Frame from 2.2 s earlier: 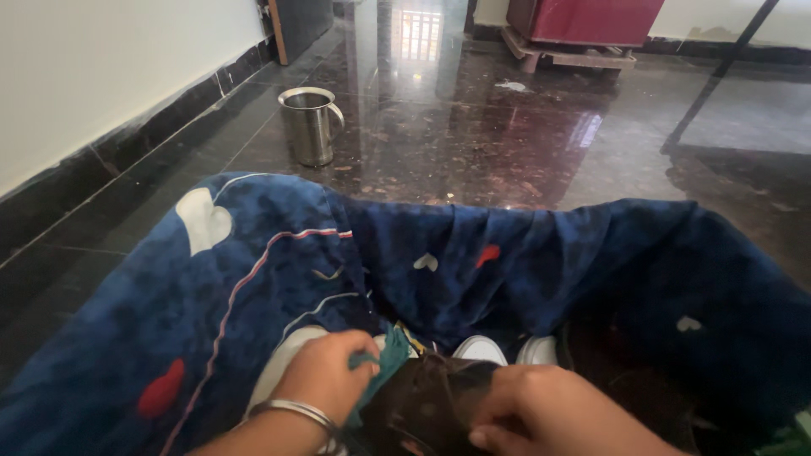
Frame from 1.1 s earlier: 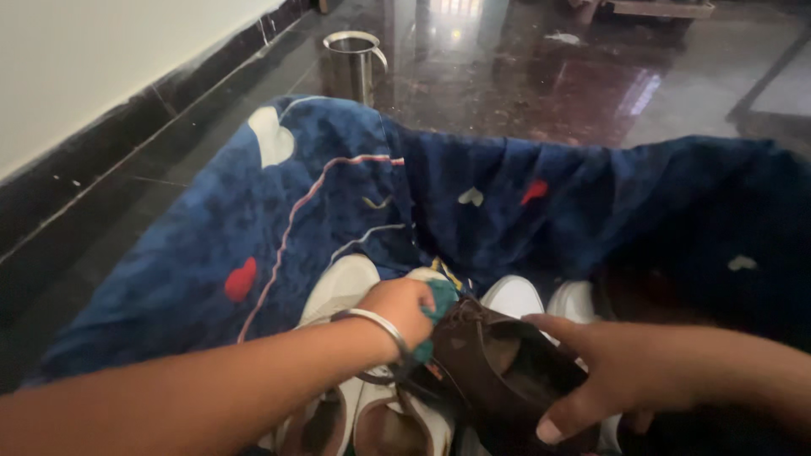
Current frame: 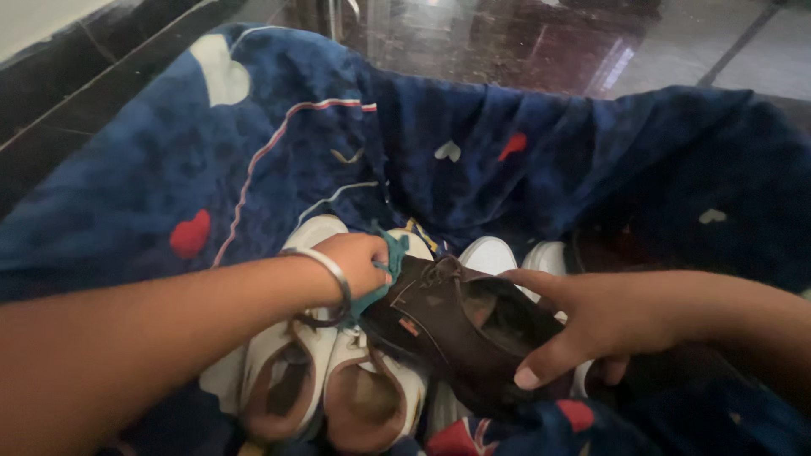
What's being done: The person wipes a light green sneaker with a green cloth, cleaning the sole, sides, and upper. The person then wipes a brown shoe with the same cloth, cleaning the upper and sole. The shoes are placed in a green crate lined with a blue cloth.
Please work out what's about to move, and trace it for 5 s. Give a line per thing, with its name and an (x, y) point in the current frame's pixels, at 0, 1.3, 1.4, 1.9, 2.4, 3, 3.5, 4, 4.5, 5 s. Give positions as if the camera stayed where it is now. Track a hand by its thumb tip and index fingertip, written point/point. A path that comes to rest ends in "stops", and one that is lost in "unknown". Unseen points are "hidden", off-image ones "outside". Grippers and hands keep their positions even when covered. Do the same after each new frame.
green cloth: (388, 266) (485, 324) (491, 306) (530, 292) (603, 331) (474, 353) (474, 353) (454, 358) (486, 241) (515, 249)
brown leather shoe: (463, 329) (498, 370) (498, 370) (459, 328) (491, 315) (462, 269) (477, 284) stops
left hand: (392, 281)/(383, 268) (503, 293)/(488, 285) (513, 247)/(506, 244) (414, 291)/(381, 228) (461, 242)/(426, 256) (478, 289)/(417, 291) (482, 258)/(459, 275) (447, 346)/(414, 326) (493, 198)/(486, 207) (468, 191)/(479, 202)
right hand: (525, 380)/(515, 285) (508, 329)/(485, 236) (500, 300)/(478, 235) (524, 261)/(526, 281) (529, 288)/(533, 293) (503, 323)/(486, 286) (498, 366)/(494, 347) (480, 361)/(503, 375) (550, 217)/(537, 202) (554, 196)/(518, 204)

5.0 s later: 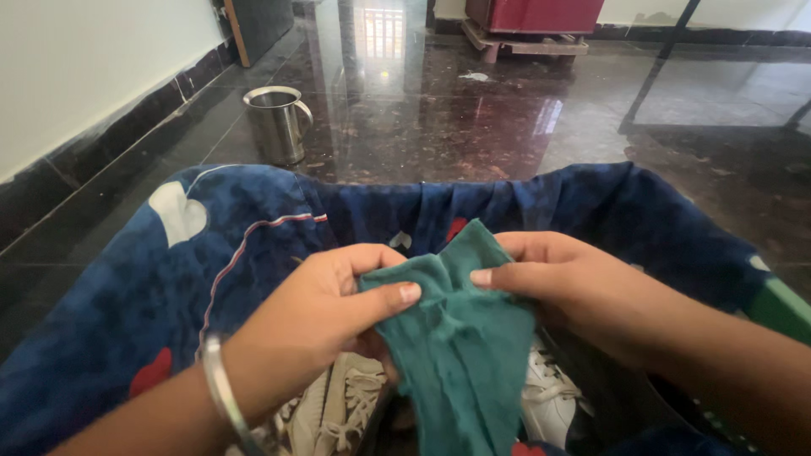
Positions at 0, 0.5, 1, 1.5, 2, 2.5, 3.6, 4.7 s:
green cloth: (456, 339) (417, 382) (415, 383) (427, 383) (421, 359) (437, 373) (427, 404) (420, 390)
left hand: (404, 298)/(417, 303) (382, 350)/(386, 323) (375, 352)/(383, 326) (391, 332)/(400, 304) (354, 323)/(353, 307) (392, 414)/(415, 361) (382, 355)/(365, 344) (398, 335)/(399, 334)
right hand: (477, 291)/(454, 296) (443, 378)/(412, 316) (475, 380)/(462, 372) (450, 364)/(439, 343) (543, 364)/(517, 377) (510, 397)/(454, 345) (484, 352)/(494, 356) (455, 347)/(447, 347)

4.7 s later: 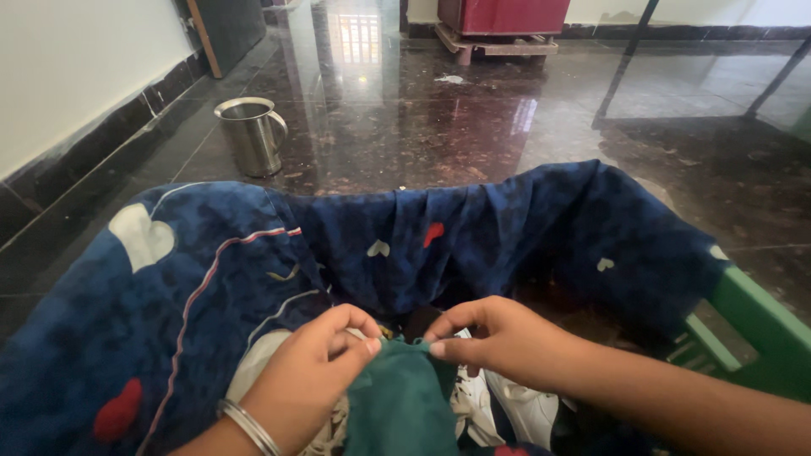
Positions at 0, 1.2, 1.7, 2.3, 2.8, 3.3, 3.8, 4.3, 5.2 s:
green cloth: (400, 403) (405, 381) (400, 307) (401, 393) (422, 423) (439, 438) (417, 438) (412, 405) (423, 328)
brown leather shoe: (423, 329) (423, 329) (423, 329) (423, 329) (423, 329) (423, 329) (423, 329) (423, 329) (410, 393)
left hand: (375, 348)/(377, 347) (380, 325)/(369, 325) (344, 302)/(369, 254) (361, 357)/(368, 344) (374, 430)/(379, 422) (392, 433)/(378, 433) (405, 448)/(384, 422) (405, 395)/(395, 381) (386, 455)/(389, 449)
right hand: (433, 356)/(427, 356) (440, 314)/(439, 302) (456, 290)/(444, 277) (438, 338)/(428, 331) (474, 421)/(458, 425) (513, 447)/(483, 445) (432, 452)/(423, 399) (427, 417)/(425, 396) (507, 382)/(432, 339)

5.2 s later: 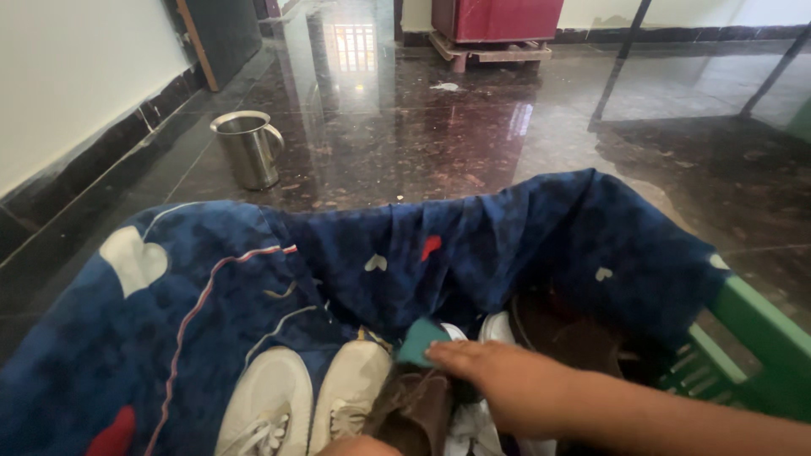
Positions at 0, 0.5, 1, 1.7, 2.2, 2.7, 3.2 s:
green cloth: (423, 342) (443, 349) (442, 356) (461, 327) (455, 331) (454, 343) (449, 355)
brown leather shoe: (412, 408) (423, 422) (415, 427) outside outside outside (400, 452)
left hand: outside outside/(368, 455) outside/(389, 452) (407, 454)/outside (407, 451)/outside (407, 437)/outside (417, 447)/outside
right hand: (509, 397)/(432, 354) (509, 416)/(440, 368) (503, 410)/(429, 381) (510, 375)/(449, 337) (509, 387)/(442, 347) (469, 381)/(464, 366) (452, 422)/(455, 414)

